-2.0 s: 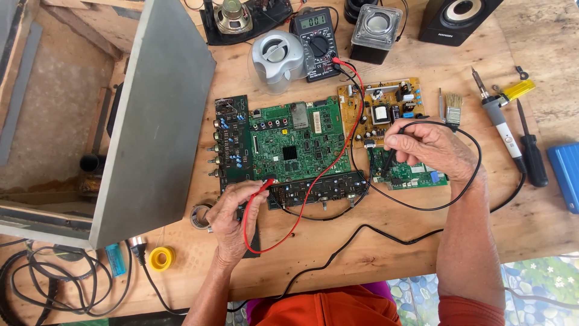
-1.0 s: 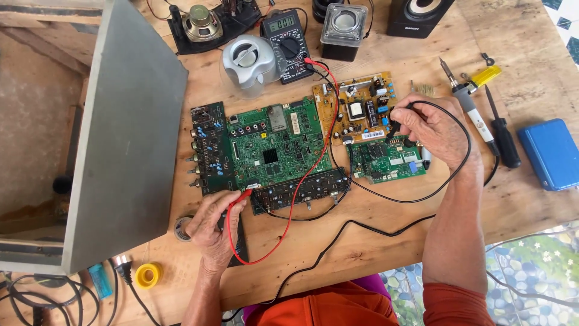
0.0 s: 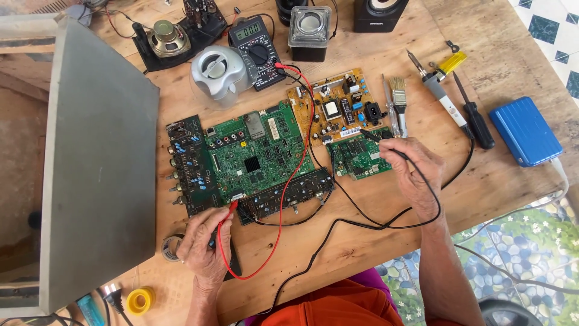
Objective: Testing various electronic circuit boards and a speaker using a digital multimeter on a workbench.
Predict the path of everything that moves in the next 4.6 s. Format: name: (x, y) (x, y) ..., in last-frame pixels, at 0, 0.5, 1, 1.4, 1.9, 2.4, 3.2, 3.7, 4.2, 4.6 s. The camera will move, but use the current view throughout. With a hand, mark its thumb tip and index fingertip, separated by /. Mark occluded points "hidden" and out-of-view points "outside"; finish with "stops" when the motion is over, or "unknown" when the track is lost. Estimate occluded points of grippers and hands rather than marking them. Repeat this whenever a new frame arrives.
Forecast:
red multimeter probe with lead: (232, 209) (232, 208) (233, 206) (232, 207) (228, 205) (222, 207) (217, 202) (217, 201) (213, 203) (214, 210)
black multimeter probe with lead: (375, 139) (360, 153) (351, 154) (346, 151) (343, 152) (342, 156) (342, 145) (343, 145) (342, 145) (347, 147)
left hand: (229, 217)/(225, 212) (230, 217)/(226, 211) (230, 216)/(226, 210) (229, 216)/(225, 209) (227, 218)/(223, 210) (222, 219)/(220, 210) (212, 210)/(211, 203) (211, 209)/(209, 203) (205, 209)/(203, 204) (203, 216)/(202, 210)
right hand: (385, 150)/(384, 143) (367, 169)/(363, 160) (358, 165)/(350, 156) (355, 166)/(348, 157) (352, 166)/(348, 157) (352, 165)/(348, 158) (354, 156)/(351, 148) (355, 154)/(352, 147) (356, 154)/(353, 147) (360, 153)/(357, 147)

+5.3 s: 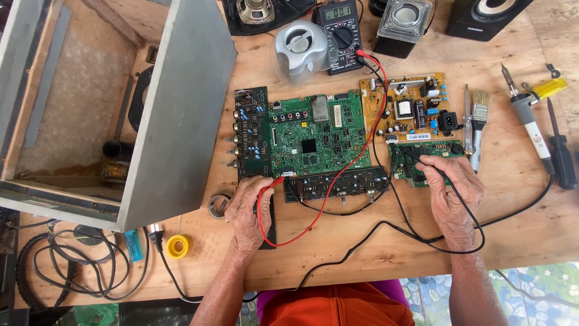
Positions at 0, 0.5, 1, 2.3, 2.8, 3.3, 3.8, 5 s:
red multimeter probe with lead: (276, 183) (281, 182) (284, 182) (285, 183) (285, 183) (276, 182) (275, 181) (312, 166)
black multimeter probe with lead: (413, 156) (411, 155) (416, 158) (417, 158) (416, 159) (391, 98) (379, 79) (306, 157)
left hand: (271, 187)/(270, 180) (280, 193)/(279, 184) (283, 194)/(283, 188) (285, 195)/(285, 188) (284, 195)/(284, 189) (275, 198)/(274, 190) (274, 196)/(274, 189) (308, 199)/(308, 190)
right hand: (424, 164)/(422, 157) (423, 166)/(421, 159) (425, 163)/(420, 159) (424, 165)/(419, 161) (426, 164)/(421, 160) (406, 102)/(399, 98) (391, 78)/(387, 74) (309, 195)/(305, 172)

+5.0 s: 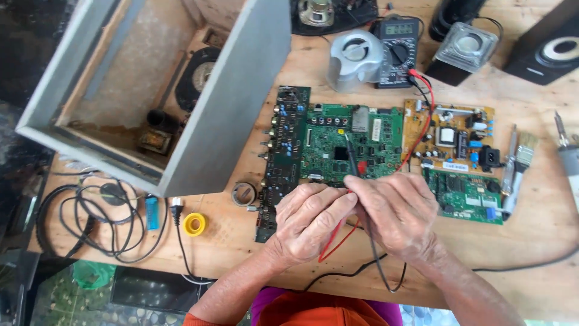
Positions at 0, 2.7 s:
red multimeter probe with lead: (360, 172) outside
black multimeter probe with lead: (353, 163) outside
left hand: (349, 204)/(352, 194) (542, 45)/(527, 42)
right hand: (348, 200)/(348, 177) outside

